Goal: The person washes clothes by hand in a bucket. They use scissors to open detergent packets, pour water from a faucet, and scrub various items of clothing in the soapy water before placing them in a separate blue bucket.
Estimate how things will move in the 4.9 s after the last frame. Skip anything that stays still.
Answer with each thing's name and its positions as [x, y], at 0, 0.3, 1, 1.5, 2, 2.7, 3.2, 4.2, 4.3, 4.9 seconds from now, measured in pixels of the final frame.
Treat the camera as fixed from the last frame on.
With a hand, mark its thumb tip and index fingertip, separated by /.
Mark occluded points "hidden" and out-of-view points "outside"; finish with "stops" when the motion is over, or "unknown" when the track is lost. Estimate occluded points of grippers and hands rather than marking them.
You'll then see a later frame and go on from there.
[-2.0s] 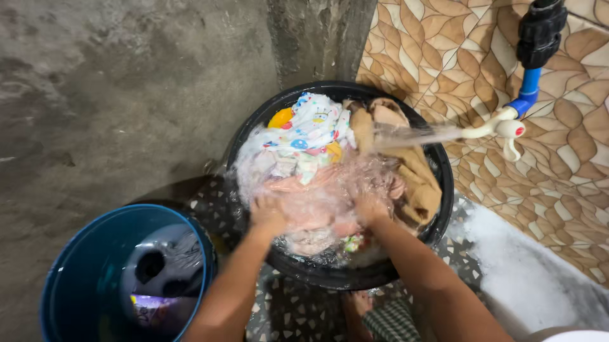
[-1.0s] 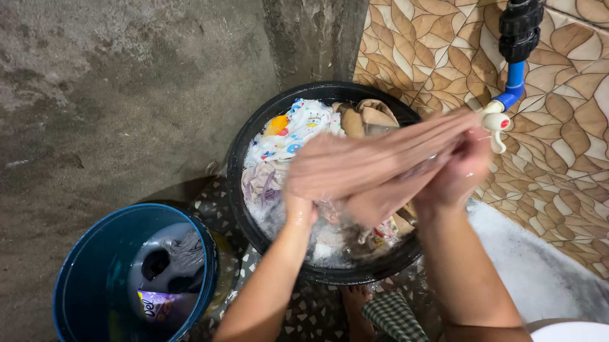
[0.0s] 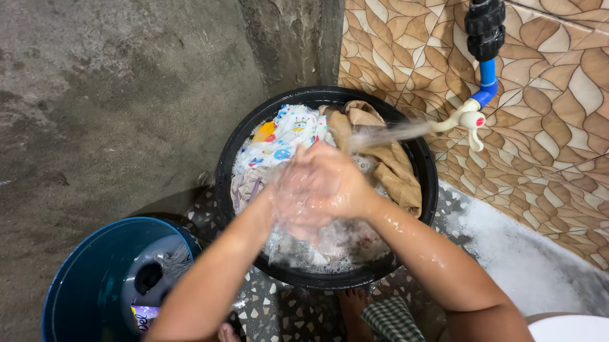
dusty pink garment: [306, 195] [289, 251] [148, 252] [171, 279] stops
teal green garment: hidden hidden hidden hidden [352, 159] [352, 159] [352, 159] [315, 179] [315, 171] [310, 165]
white garment with colorful cartoon print: [288, 136] [288, 136] [288, 136] [286, 147] [314, 130] [330, 216] [336, 207] [368, 159] stops
left hand: [321, 172]/[330, 178] [328, 198]/[323, 202] [124, 225]/[114, 230] [271, 177]/[259, 168] [351, 178]/[343, 155] [325, 228]/[323, 224] [313, 192]/[308, 166] [292, 159]/[312, 157] [293, 152]/[308, 150] [201, 157]/[210, 166]
right hand: [303, 199]/[305, 170] [281, 278]/[276, 253] [300, 185]/[295, 147] [345, 192]/[347, 184] [358, 144]/[374, 138] [357, 230]/[359, 216] [351, 200]/[348, 195] [327, 157]/[327, 153] [332, 141]/[334, 138] [361, 133]/[377, 132]

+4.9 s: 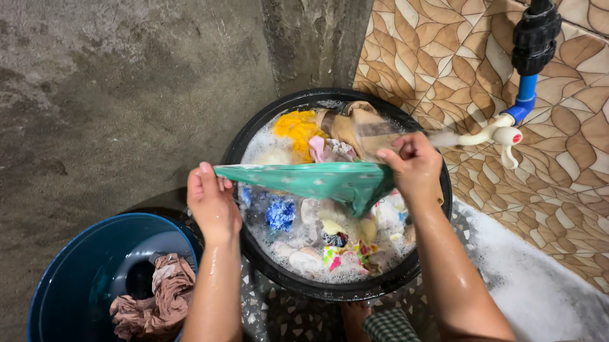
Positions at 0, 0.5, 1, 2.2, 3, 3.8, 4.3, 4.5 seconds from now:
teal green garment: [319, 181] [315, 186] [311, 200] [335, 184] [324, 203] [337, 183] [230, 223] [156, 269]
left hand: [203, 167]/[213, 177] [299, 197]/[288, 181] [314, 219]/[312, 209] [328, 218]/[328, 198] [327, 227]/[307, 200] [324, 174]/[325, 167] [221, 202]/[221, 203] [151, 231]/[152, 222]
right hand: [376, 150]/[393, 150] [358, 198]/[363, 193] [345, 218]/[348, 208] [322, 201]/[328, 189] [337, 194]/[336, 189] [361, 160]/[344, 160] [270, 204]/[266, 194] [277, 182]/[275, 158]

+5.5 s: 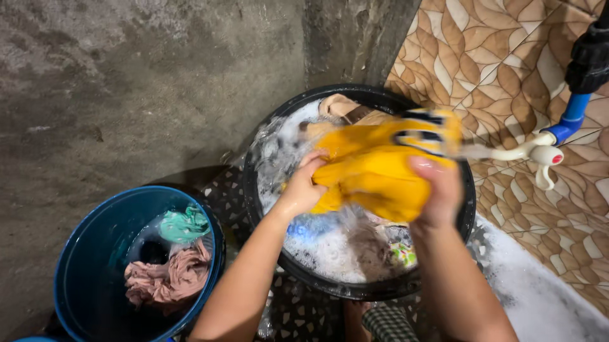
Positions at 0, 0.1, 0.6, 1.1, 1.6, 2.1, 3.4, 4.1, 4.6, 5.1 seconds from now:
yellow lettered shirt: [381, 169] [406, 173] [349, 186] [341, 197] [331, 209] [338, 184] [309, 210] [195, 190] [163, 265] [157, 263]
left hand: [320, 189]/[325, 161] [322, 177]/[330, 156] [305, 184]/[305, 156] [338, 216]/[325, 198] [330, 225]/[304, 193] [318, 203]/[298, 176] [316, 179]/[328, 182] [178, 166]/[173, 167] [178, 218]/[178, 220] [288, 217]/[280, 200]
right hand: [418, 162]/[416, 134] [472, 159]/[469, 125] [370, 177]/[397, 174] [335, 204]/[339, 191] [356, 192]/[359, 189] [366, 168]/[378, 181] [327, 221]/[330, 208] [244, 241]/[230, 214] [287, 196]/[286, 173] [377, 183]/[382, 176]

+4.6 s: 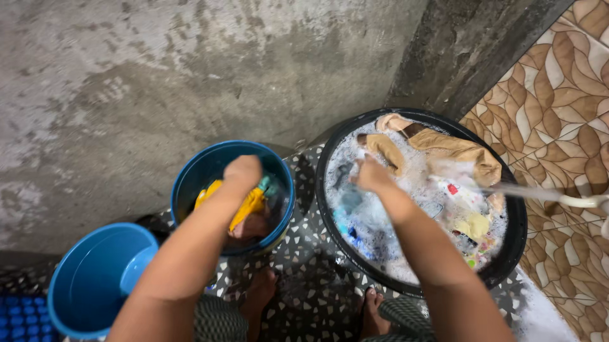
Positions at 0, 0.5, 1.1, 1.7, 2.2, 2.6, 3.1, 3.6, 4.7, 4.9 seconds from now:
white garment with colorful cartoon print: [459, 193] hidden hidden hidden hidden hidden hidden hidden hidden [416, 214]
greyish mauve garment: [412, 255] [412, 255] [412, 255] [412, 255] [385, 237] [433, 202] [453, 193] [453, 193] [425, 212] [435, 174]
left hand: [255, 169]/[255, 171] [341, 200]/[338, 184] [339, 191]/[335, 177] [336, 187]/[332, 178] [333, 188]/[330, 179] [333, 187]/[331, 178] stops
right hand: [346, 181]/[351, 162] [433, 200]/[441, 196] [371, 175]/[369, 165] [439, 199]/[447, 197] [377, 203]/[377, 201] [504, 194]/[509, 188] [352, 207]/[342, 193] [384, 189]/[381, 187] [422, 227]/[423, 213] [448, 184]/[453, 177]

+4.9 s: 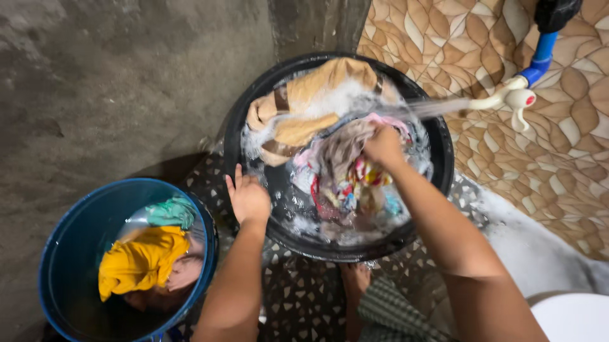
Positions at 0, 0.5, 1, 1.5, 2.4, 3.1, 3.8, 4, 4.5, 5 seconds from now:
pale blue-grey garment with red print: hidden [330, 134] [328, 170] [314, 114] [318, 177] [313, 180] [301, 186] [294, 181] [309, 189] [310, 190]
white garment with colorful cartoon print: [344, 195] [355, 184] stops
greyish mauve garment: [343, 152] [409, 145] stops
left hand: [257, 187]/[252, 179] [310, 174]/[308, 154] [309, 195]/[309, 189] [255, 92]/[254, 86] [322, 208]/[319, 194] [296, 189]/[303, 170] [303, 185]/[296, 179] [287, 166]/[291, 165] [302, 191]/[291, 174] [306, 205]/[293, 186]
right hand: [365, 139]/[367, 129] [392, 161]/[396, 140] [376, 186]/[374, 177] [379, 123]/[375, 111] [340, 181]/[335, 167] [326, 184]/[323, 180] [269, 207]/[282, 202] [303, 166]/[305, 165] [329, 189]/[330, 188] [330, 194]/[326, 187]

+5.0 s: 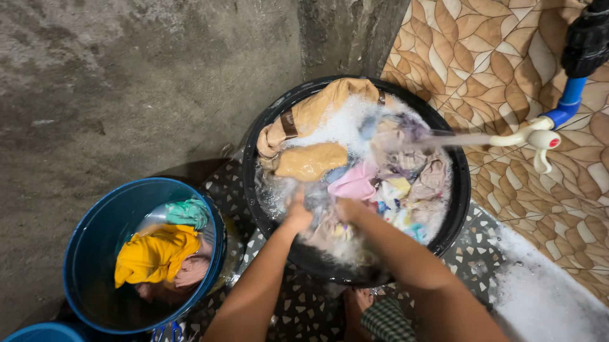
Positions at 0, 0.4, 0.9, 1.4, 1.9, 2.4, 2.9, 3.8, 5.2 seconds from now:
pale blue-grey garment with red print: [319, 201] [331, 160] [301, 176] [182, 204] [169, 214] stops
white garment with colorful cartoon print: [388, 195] [388, 195] [388, 195] [388, 195] [331, 184] [312, 163] [303, 164] [296, 171] [296, 171]
greyish mauve garment: [425, 176] [425, 176] [425, 176] [425, 176] [425, 176] [425, 176] [425, 176] hidden [357, 143]
left hand: [314, 215]/[303, 195] [310, 175]/[297, 157] [284, 161]/[297, 157] [196, 200]/[200, 197] [209, 188]/[209, 203] [210, 187]/[218, 206] [209, 184]/[217, 205] [205, 185]/[213, 206] [205, 187]/[212, 208]
right hand: [338, 207]/[336, 200] [378, 127]/[352, 139] [302, 157]/[305, 152] [344, 231]/[349, 222] [341, 126]/[340, 125] [326, 213]/[327, 190] [333, 148]/[348, 130] [329, 153]/[338, 128] [376, 92]/[393, 76]

